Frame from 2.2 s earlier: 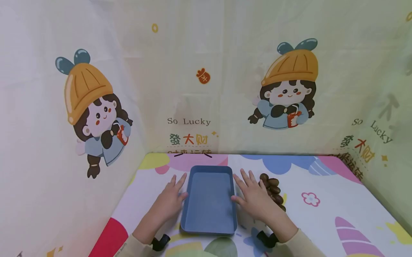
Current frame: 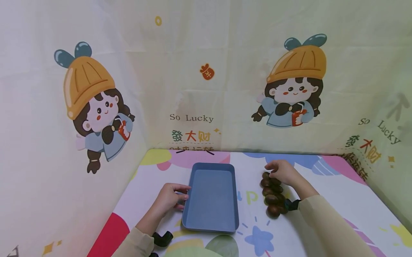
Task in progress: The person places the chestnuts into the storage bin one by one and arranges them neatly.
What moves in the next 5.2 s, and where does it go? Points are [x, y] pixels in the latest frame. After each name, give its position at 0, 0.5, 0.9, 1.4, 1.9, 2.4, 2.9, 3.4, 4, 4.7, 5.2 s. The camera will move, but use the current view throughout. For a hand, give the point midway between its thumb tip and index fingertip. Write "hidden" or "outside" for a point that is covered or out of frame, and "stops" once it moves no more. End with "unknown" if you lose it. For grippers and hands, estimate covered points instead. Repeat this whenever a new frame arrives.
small round brown chestnut: [266, 176] [266, 176] [266, 176] [266, 176] [267, 173] [267, 170] [259, 169] [246, 169] [229, 176] [211, 181] [206, 181]
right hand: [269, 174] [269, 177] [267, 177] [267, 176] [268, 174] [267, 171] [257, 170] [244, 170] [227, 176] [209, 182] [204, 183]

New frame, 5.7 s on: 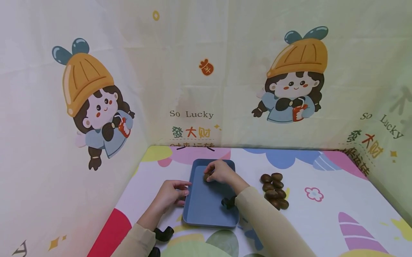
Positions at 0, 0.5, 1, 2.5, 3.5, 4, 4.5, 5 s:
right hand: [205, 179] [203, 177] [202, 176] [225, 168] [257, 165] [270, 167] [276, 172] [278, 176]

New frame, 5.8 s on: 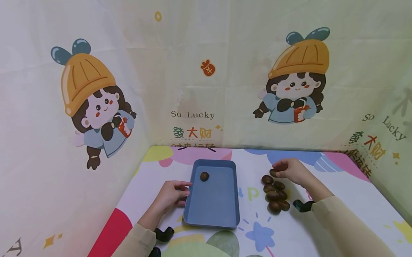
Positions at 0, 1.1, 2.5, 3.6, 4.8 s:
oval brown chestnut: [275, 173] [243, 166] [214, 169] [214, 174] [214, 175]
right hand: [275, 173] [242, 167] [213, 170] stops

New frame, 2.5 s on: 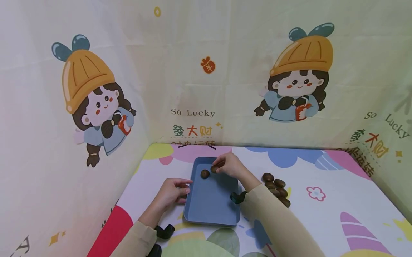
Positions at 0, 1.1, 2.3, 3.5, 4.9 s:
right hand: [214, 170] [213, 173] [213, 172] [230, 162] [267, 176]

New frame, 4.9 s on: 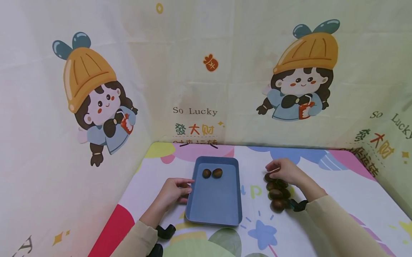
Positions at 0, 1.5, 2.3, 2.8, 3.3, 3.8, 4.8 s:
dark brown chestnut: [270, 177] [256, 171] [233, 166] [227, 169] [226, 171] stops
right hand: [269, 175] [255, 171] [233, 167] [227, 170] [226, 172] [226, 174] [224, 171]

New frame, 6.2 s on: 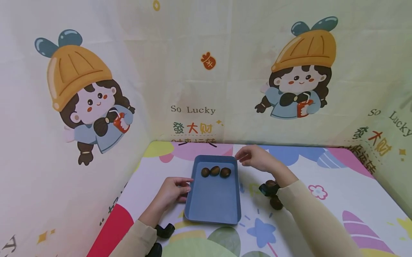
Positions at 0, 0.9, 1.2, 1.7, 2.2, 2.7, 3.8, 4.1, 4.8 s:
flattish dark brown chestnut: [281, 181] [281, 181] [281, 181] [281, 181] [281, 181] [280, 180] [260, 174] [248, 172] [224, 173]
right hand: [240, 162] [267, 167] [274, 171] [282, 179] [282, 182] [282, 181] [260, 175] [248, 173] [224, 173]

